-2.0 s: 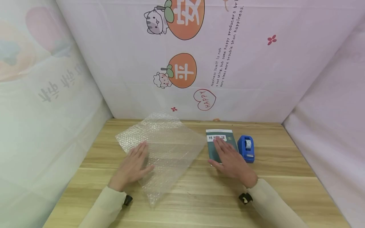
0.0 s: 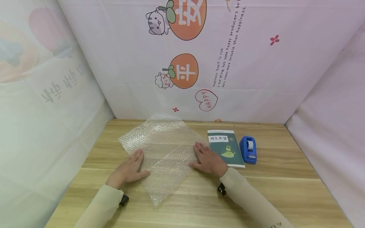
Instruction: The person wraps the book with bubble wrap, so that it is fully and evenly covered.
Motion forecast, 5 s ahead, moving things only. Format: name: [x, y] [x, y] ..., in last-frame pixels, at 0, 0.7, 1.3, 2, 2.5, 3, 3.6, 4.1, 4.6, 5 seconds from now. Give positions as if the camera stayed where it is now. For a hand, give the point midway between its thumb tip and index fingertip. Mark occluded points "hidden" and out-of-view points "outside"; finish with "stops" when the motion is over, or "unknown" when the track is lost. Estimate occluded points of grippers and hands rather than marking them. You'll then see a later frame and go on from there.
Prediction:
left hand: [150, 162] [157, 158] [185, 149] [211, 149] [217, 156] [216, 157] [216, 156] [216, 155] [219, 151] [219, 153]
right hand: [196, 155] [205, 144] [228, 141] [240, 142] [240, 146] [235, 146] [236, 149] [239, 152] stops

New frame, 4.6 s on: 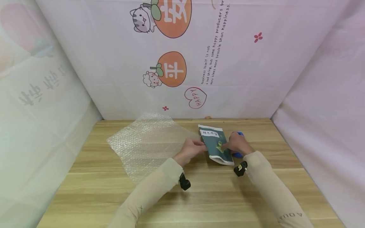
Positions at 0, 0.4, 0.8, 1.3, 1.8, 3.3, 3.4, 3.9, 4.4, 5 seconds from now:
green book with white label: [216, 144] [215, 145] [213, 144] [211, 143] [210, 140] [179, 133] [175, 134] [162, 137] [156, 141] [155, 144]
left hand: [210, 148] [210, 150] [206, 146] [203, 145] [201, 146] [168, 141] [164, 142] [151, 146] [145, 150] [145, 153]
right hand: [229, 147] [228, 148] [227, 149] [227, 151] [226, 148] [194, 139] [190, 140] [177, 144] [171, 147] [170, 149]

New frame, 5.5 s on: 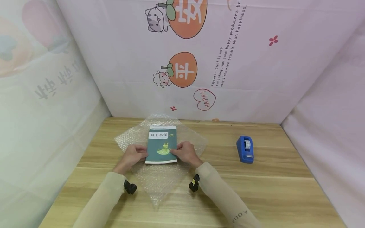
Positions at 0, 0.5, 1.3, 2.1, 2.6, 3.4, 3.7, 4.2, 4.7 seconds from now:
green book with white label: [162, 145] [161, 146] [161, 147] [162, 147] [162, 147] [165, 147] [171, 146] [181, 146] [187, 145]
clear bubble wrap sheet: [161, 155] [161, 155] [161, 155] [161, 155] [161, 157] [165, 155] [171, 155] [181, 154] [187, 155]
left hand: [151, 152] [151, 155] [149, 154] [148, 157] [149, 161] [153, 161] [158, 160] [168, 159] [175, 158]
right hand: [176, 151] [176, 153] [177, 153] [182, 151] [187, 157] [191, 158] [196, 158] [206, 158] unknown

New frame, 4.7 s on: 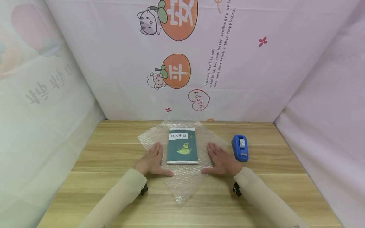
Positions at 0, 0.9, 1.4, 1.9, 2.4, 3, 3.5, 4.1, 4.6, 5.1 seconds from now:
left hand: [171, 159] [171, 155] [172, 152] [176, 151] [177, 152] [177, 153] [177, 153] [173, 154] unknown

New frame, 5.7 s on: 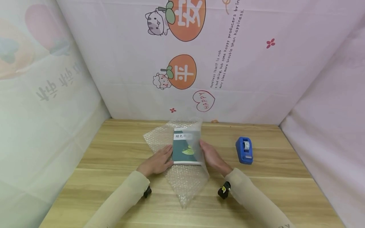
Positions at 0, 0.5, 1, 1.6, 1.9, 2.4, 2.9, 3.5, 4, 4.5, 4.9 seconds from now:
right hand: [205, 140] [201, 142] [196, 145] [193, 150] [192, 152] [191, 154] [191, 154] [196, 154] stops

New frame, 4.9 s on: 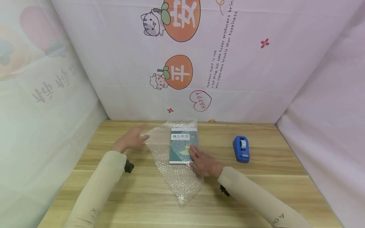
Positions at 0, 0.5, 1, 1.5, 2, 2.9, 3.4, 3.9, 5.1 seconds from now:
left hand: [151, 130] [141, 132] [143, 139] [149, 140] [156, 141] [162, 134] [169, 133] [177, 136] [183, 139]

